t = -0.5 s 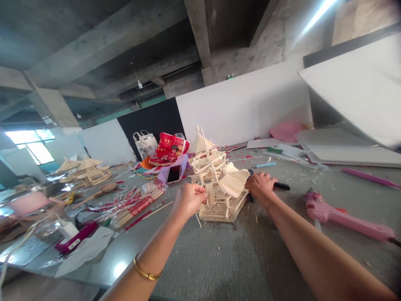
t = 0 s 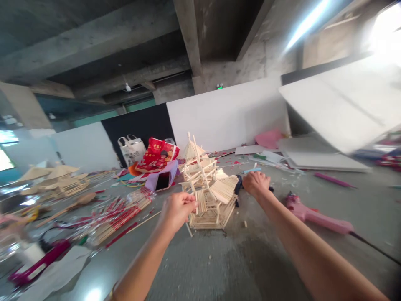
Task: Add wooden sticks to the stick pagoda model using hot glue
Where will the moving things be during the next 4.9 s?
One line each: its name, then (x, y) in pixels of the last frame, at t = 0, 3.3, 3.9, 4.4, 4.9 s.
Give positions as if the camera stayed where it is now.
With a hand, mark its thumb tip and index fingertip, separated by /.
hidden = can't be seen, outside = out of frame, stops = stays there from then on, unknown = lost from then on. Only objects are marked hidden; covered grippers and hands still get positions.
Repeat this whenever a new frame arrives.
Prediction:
pink hot glue gun: (315, 217) hidden (304, 198) (309, 204) (309, 204)
short wooden stick: (195, 195) (196, 225) (194, 198) (194, 198) (197, 197)
left hand: (197, 202)/(196, 202) (197, 224)/(198, 229) (192, 204)/(195, 205) stops

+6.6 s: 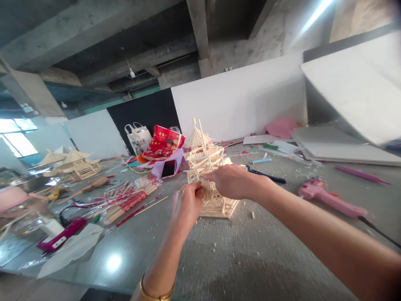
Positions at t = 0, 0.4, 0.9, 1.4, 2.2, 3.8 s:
left hand: (202, 190)/(205, 192) (197, 198)/(200, 194) (203, 207)/(204, 194) (202, 205)/(209, 200) (198, 214)/(199, 202) (204, 200)/(203, 189)
right hand: (224, 183)/(210, 185) (223, 183)/(210, 185) (220, 182)/(209, 185) (221, 183)/(211, 186) (234, 217)/(218, 214) (216, 217)/(205, 196)

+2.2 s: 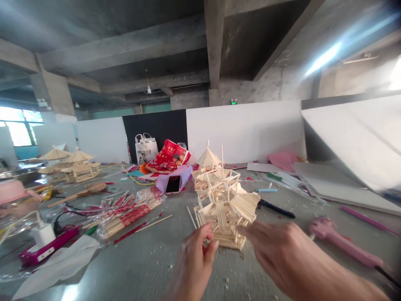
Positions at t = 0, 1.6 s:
left hand: (214, 239)/(214, 225) (221, 224)/(218, 211)
right hand: (260, 246)/(242, 241) (234, 244)/(222, 219)

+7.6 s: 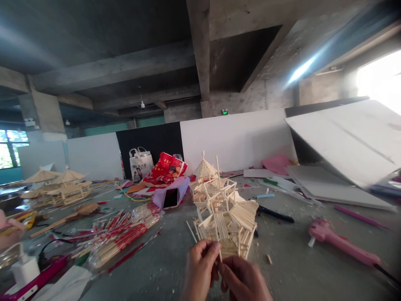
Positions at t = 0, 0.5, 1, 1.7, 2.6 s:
left hand: (221, 241)/(221, 253) (220, 240)/(221, 254) (221, 241)/(223, 251) (220, 242)/(225, 243) (219, 242)/(224, 244)

